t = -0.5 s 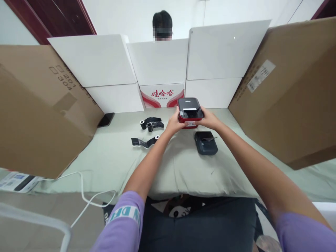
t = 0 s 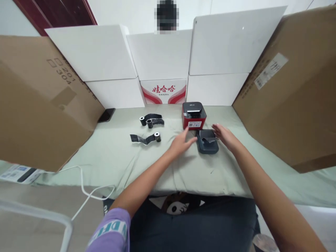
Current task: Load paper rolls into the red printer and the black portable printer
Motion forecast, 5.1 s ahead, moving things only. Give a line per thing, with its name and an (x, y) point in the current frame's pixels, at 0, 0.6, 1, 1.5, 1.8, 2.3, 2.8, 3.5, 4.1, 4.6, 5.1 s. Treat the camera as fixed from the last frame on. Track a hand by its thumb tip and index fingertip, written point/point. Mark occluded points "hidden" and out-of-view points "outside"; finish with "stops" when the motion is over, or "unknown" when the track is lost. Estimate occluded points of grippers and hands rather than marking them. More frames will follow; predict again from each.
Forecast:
black portable printer: (207, 141) (177, 149) (176, 148) (176, 148) (175, 148) (174, 149) (174, 147) (173, 148) (171, 150) (171, 151) (172, 147)
paper roll with printed black strip: (158, 137) (158, 137) (158, 137) (158, 137) (158, 137) (158, 137) (158, 137) (158, 137) (158, 137) (157, 136) (172, 133)
white paper roll with dark tail: hidden hidden hidden hidden hidden (176, 143) (176, 141) (166, 117) (153, 127) (156, 130) (156, 130)
left hand: (196, 137)/(190, 125) (174, 165)/(170, 143) (178, 165)/(170, 142) (178, 165)/(170, 143) (179, 165)/(170, 143) (178, 164)/(171, 141) (177, 163)/(170, 141) (178, 163)/(170, 140) (179, 164)/(170, 141) (178, 163)/(171, 143) (177, 162)/(170, 140)
right hand: (214, 122)/(209, 124) (186, 138)/(181, 135) unknown

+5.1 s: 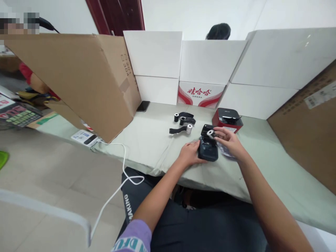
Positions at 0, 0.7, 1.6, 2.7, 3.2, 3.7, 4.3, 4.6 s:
red printer: (227, 120) (227, 120) (227, 120) (227, 120) (232, 122) (214, 133) (210, 146) (210, 147)
black portable printer: (208, 147) (208, 147) (207, 148) (242, 151) stops
left hand: (207, 162)/(202, 141) (202, 159)/(201, 140) (201, 159)/(200, 140) (237, 162)/(232, 141) (227, 123)/(223, 119) unknown
right hand: (214, 138)/(212, 130) (209, 134)/(207, 131) (209, 142)/(210, 141) (258, 145)/(245, 143) (245, 119)/(234, 123) (226, 134)/(217, 132) (229, 156)/(222, 149) (231, 158)/(224, 152)

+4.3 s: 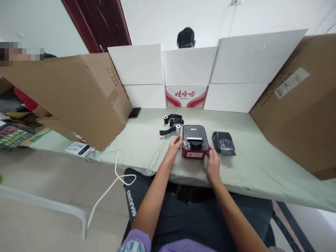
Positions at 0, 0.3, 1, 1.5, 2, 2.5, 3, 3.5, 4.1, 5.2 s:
paper roll with black strip: (166, 120) (166, 120) (166, 120) (166, 120) (166, 120) (166, 120) (166, 120) (166, 120) (166, 118) (192, 133)
white paper roll with black strip: hidden hidden hidden (169, 113) (165, 118) (165, 118) (165, 125) stops
left hand: (183, 140)/(181, 135) (184, 140)/(183, 135) (193, 140)/(196, 138) (171, 117)/(168, 109) (167, 119)/(164, 116) (167, 117)/(163, 116) (165, 126)/(165, 123) (166, 123)/(164, 121) (167, 119)/(166, 117) (196, 133)/(196, 130)

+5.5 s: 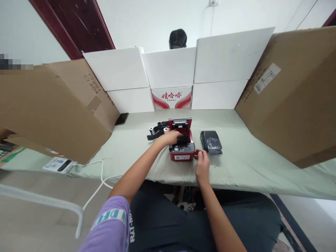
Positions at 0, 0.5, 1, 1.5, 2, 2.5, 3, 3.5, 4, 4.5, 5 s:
red printer: (182, 143) (182, 141) (181, 143) (181, 144) (197, 112) (206, 118) stops
black portable printer: (211, 142) (211, 142) (211, 142) (211, 142) (211, 142) (211, 142) (188, 146) (184, 150) (184, 149) (185, 148) (187, 145)
left hand: (179, 139)/(184, 139) (183, 146)/(184, 142) (174, 140)/(175, 138) (173, 145)/(171, 134) (196, 123)/(187, 106) (202, 126)/(194, 120) (190, 151)/(183, 136) (182, 153)/(178, 143) stops
right hand: (200, 151)/(196, 150) (199, 134)/(195, 130) (191, 138)/(190, 132) (190, 145)/(190, 137) (199, 124)/(200, 113) (217, 124)/(216, 123) unknown

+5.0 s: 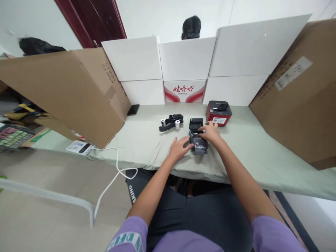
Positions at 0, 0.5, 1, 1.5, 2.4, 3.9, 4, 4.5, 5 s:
paper roll with printed black strip: (198, 134) (199, 133) (202, 122) (174, 123) (174, 132) stops
white paper roll with dark tail: (177, 125) (177, 125) (177, 125) (178, 124) (178, 124) (197, 130) (197, 131) (198, 135) hidden
left hand: (193, 144)/(191, 137) (193, 144)/(191, 137) (193, 144)/(191, 137) (192, 143)/(191, 139) (193, 144)/(191, 137) (191, 143)/(190, 138) (191, 143)/(190, 138) (191, 142)/(190, 138) (185, 147)/(195, 136)
right hand: (199, 133)/(198, 130) (196, 137)/(197, 133) (200, 126)/(202, 121) (172, 127)/(172, 122) (179, 121)/(176, 121) (198, 131)/(193, 129) (198, 133)/(193, 131) (201, 125)/(199, 123) (200, 137)/(196, 137)

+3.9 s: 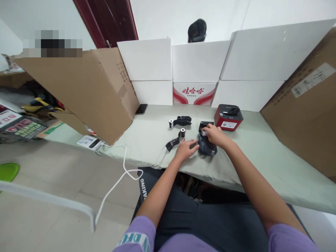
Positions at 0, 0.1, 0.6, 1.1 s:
left hand: (199, 145)/(198, 140) (199, 145)/(198, 140) (198, 145)/(198, 141) (192, 149)/(203, 139)
right hand: (207, 134)/(200, 132) (206, 135)/(201, 133) (211, 128)/(208, 126) (209, 140)/(204, 139)

